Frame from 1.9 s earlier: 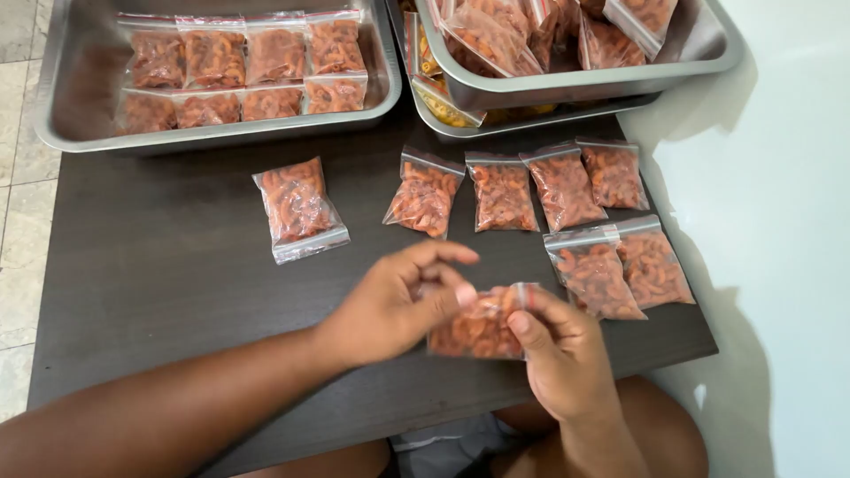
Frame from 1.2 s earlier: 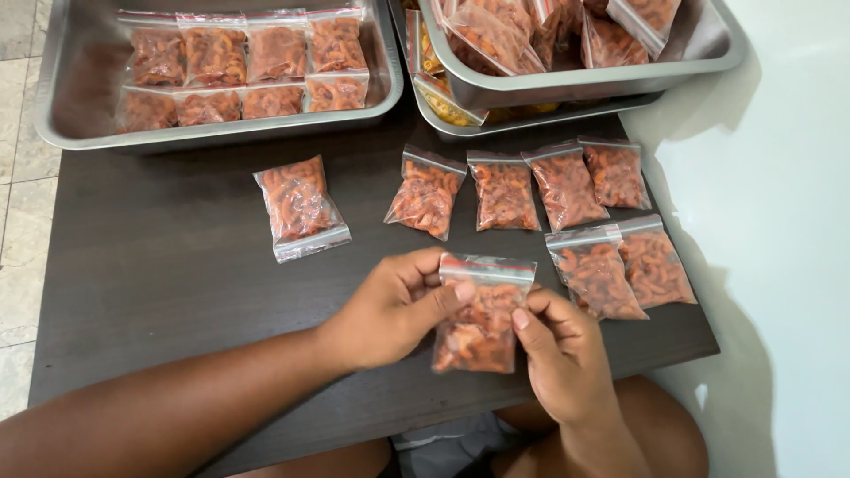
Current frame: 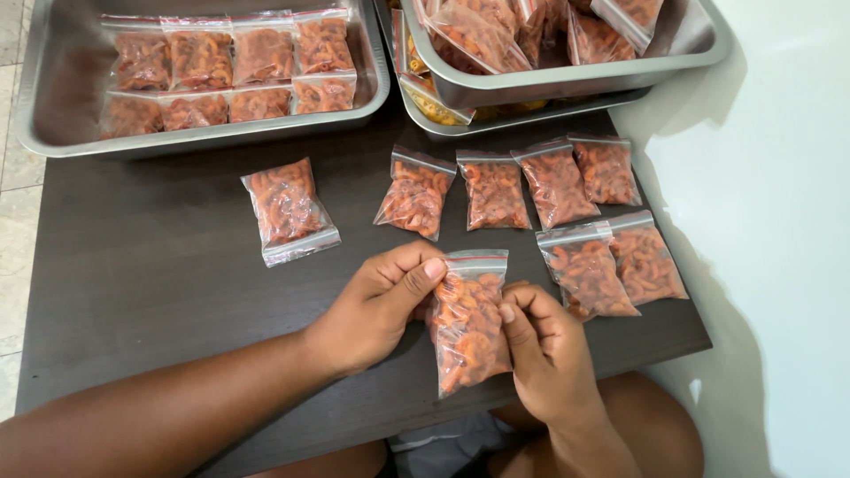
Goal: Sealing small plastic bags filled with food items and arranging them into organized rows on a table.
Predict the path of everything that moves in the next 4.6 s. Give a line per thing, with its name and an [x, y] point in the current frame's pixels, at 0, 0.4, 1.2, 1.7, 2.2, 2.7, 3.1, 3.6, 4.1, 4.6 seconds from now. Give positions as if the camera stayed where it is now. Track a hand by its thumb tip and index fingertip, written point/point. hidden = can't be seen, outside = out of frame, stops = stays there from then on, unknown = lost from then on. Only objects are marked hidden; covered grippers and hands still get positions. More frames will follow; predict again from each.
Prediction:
small zip bag of orange snacks: [469, 320] [511, 290] [489, 298] [481, 316] [482, 306] [500, 272] [495, 282] [493, 277] [494, 328] [514, 288]
left hand: [438, 265]/[442, 293] [465, 304]/[458, 285] [477, 332]/[482, 306] [465, 303]/[488, 298] [454, 283]/[489, 289] [462, 293]/[467, 302] [458, 287]/[459, 313] [464, 304]/[451, 306] [470, 331]/[446, 351] [416, 270]/[441, 218]
right hand: [507, 304]/[499, 324] [534, 311]/[515, 305] [509, 321]/[506, 321] [516, 320]/[503, 320] [518, 310]/[503, 302] [518, 314]/[508, 296] [526, 314]/[511, 299] [512, 320]/[519, 284] [496, 338]/[519, 277] [527, 310]/[563, 261]

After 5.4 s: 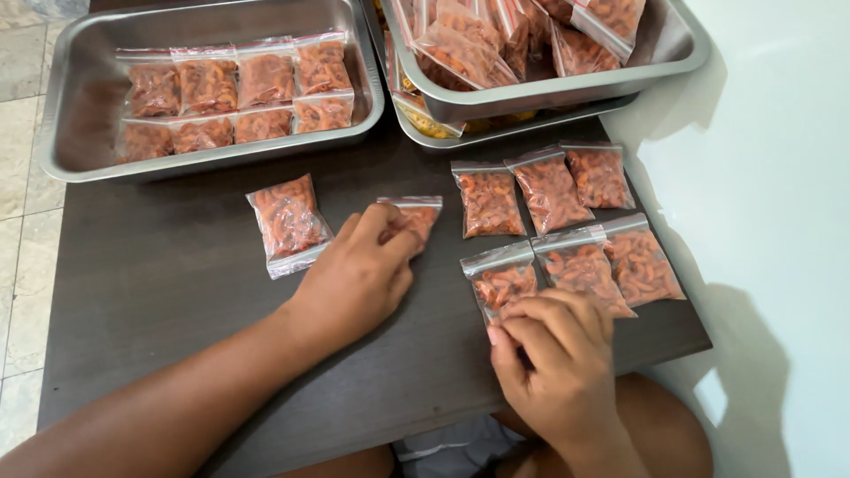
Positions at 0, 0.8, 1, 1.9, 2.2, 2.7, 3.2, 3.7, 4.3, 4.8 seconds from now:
small zip bag of orange snacks: [505, 285] [496, 252] stops
small zip bag of orange snacks: [410, 223] [476, 333] [479, 344] [478, 304] [479, 306] [476, 308] [490, 316] [476, 311] [484, 313] [486, 320]
left hand: [401, 259]/[414, 245] [459, 361]/[475, 323] [466, 373]/[488, 339] [460, 323]/[478, 311] [447, 300]/[468, 320] [444, 298]/[449, 326] [467, 340]/[472, 311] [452, 310]/[471, 282] [436, 280]/[447, 319] [445, 290]/[449, 325]
right hand: [494, 322]/[501, 329] [503, 347]/[515, 311] [515, 336]/[532, 310] [487, 353]/[512, 286] [493, 361]/[514, 280] [504, 356]/[513, 282] [480, 360]/[469, 338] [486, 353]/[500, 344] [513, 344]/[508, 315] [511, 354]/[528, 307]

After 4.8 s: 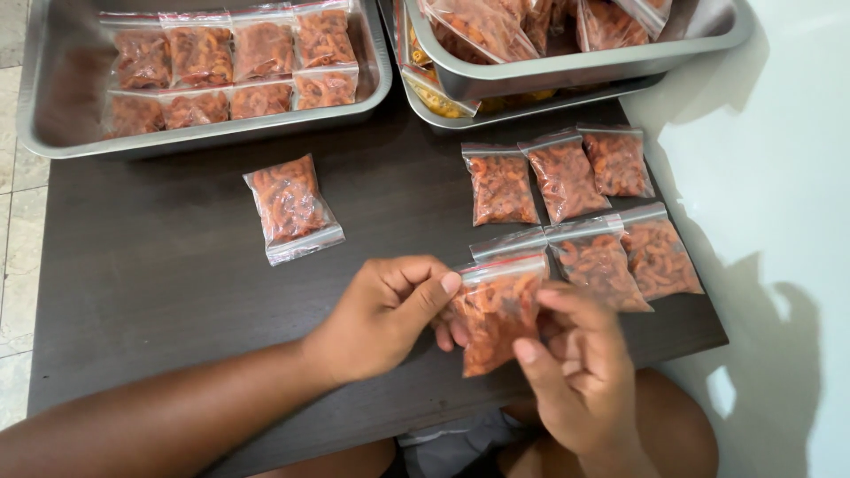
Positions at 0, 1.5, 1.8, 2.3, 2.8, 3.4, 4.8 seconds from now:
small zip bag of orange snacks: [501, 312] [416, 222] stops
small zip bag of orange snacks: [292, 208] [456, 334] [492, 305] [483, 346] [509, 349] [493, 345] [500, 316]
left hand: [460, 281]/[462, 317] [448, 311]/[458, 296] [474, 338]/[482, 287] [489, 348]/[493, 317] [476, 319]/[473, 334] [474, 317]/[471, 332] [478, 333]/[498, 322]
right hand: [526, 347]/[545, 299] [525, 377]/[529, 307] [513, 338]/[535, 325] [519, 328]/[510, 318] [552, 320]/[552, 323] [535, 329]/[532, 325] [534, 336]/[554, 278]

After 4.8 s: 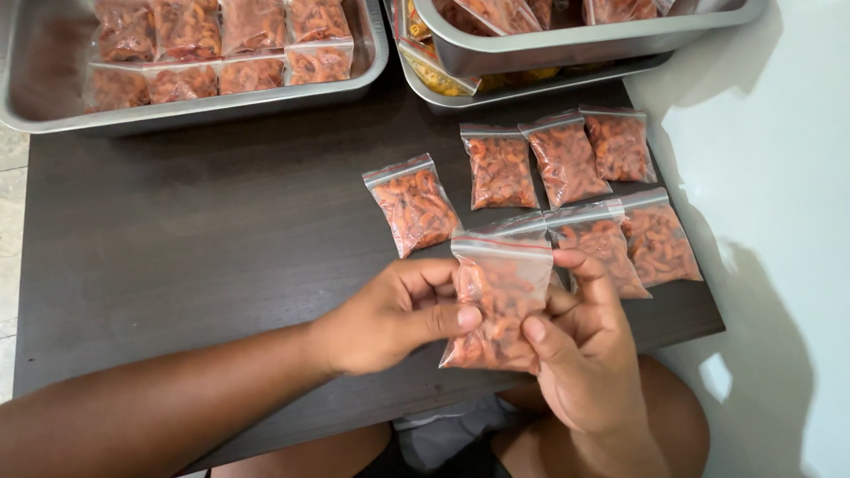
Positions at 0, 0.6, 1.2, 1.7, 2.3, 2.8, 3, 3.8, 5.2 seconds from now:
small zip bag of orange snacks: [499, 301] [508, 302] [502, 274] [504, 274] [497, 265] [502, 270] [500, 279] [499, 324] [494, 345]
left hand: [476, 319]/[497, 308] [467, 307]/[469, 327] [472, 318]/[486, 336] [468, 312]/[480, 329] [488, 323]/[502, 291] [475, 297]/[496, 307] [473, 298]/[505, 317] [479, 317]/[513, 313] [469, 306]/[472, 343]
right hand: [533, 322]/[554, 263] [545, 310]/[562, 311] [545, 321]/[535, 295] [542, 338]/[535, 296] [549, 360]/[548, 341] [525, 338]/[532, 315] [532, 335]/[541, 311] [528, 335]/[538, 324] [566, 316]/[543, 278]

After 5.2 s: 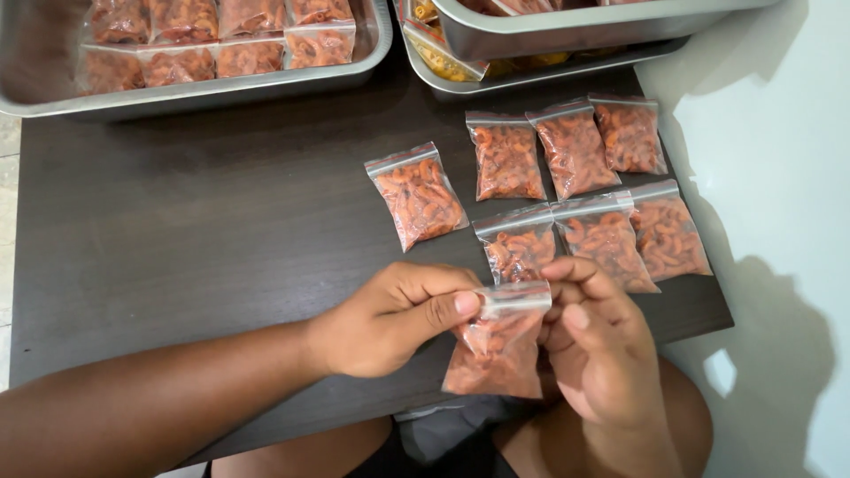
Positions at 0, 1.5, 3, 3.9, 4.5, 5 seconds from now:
small zip bag of orange snacks: [498, 340] [504, 345] [504, 348] [488, 372] [494, 346] [519, 356]
left hand: [473, 300]/[476, 338] [479, 302]/[476, 285] [494, 329]/[519, 308] [491, 319]/[484, 307] [493, 320]/[483, 319] [486, 307]/[483, 320]
right hand: [573, 311]/[549, 271] [517, 318]/[509, 310] [539, 312]/[529, 302] [496, 347]/[499, 344] [543, 315]/[537, 327] [570, 305]/[563, 320]

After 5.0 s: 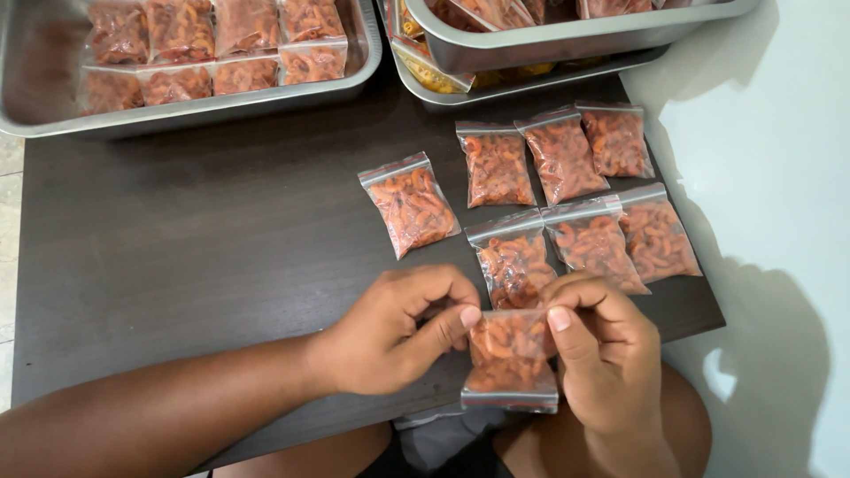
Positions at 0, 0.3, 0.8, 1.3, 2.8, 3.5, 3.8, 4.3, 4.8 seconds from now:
small zip bag of orange snacks: [510, 358] [496, 358] [506, 327] [510, 339] [498, 356] [562, 340] [515, 361] [458, 331] hidden
left hand: [475, 311]/[474, 324] [472, 309]/[468, 321] [481, 324]/[488, 313] [477, 312]/[484, 322] [480, 337]/[481, 340] [460, 302]/[450, 312] [492, 382]/[486, 334] [445, 312]/[472, 303] [345, 212]/[337, 153]
right hand: [559, 307]/[553, 322] [553, 325]/[551, 334] [556, 306]/[555, 305] [561, 304]/[557, 316] [528, 383]/[505, 313] [605, 290]/[589, 290] [548, 306]/[580, 306] [499, 325]/[484, 313] [480, 346]/[466, 338]

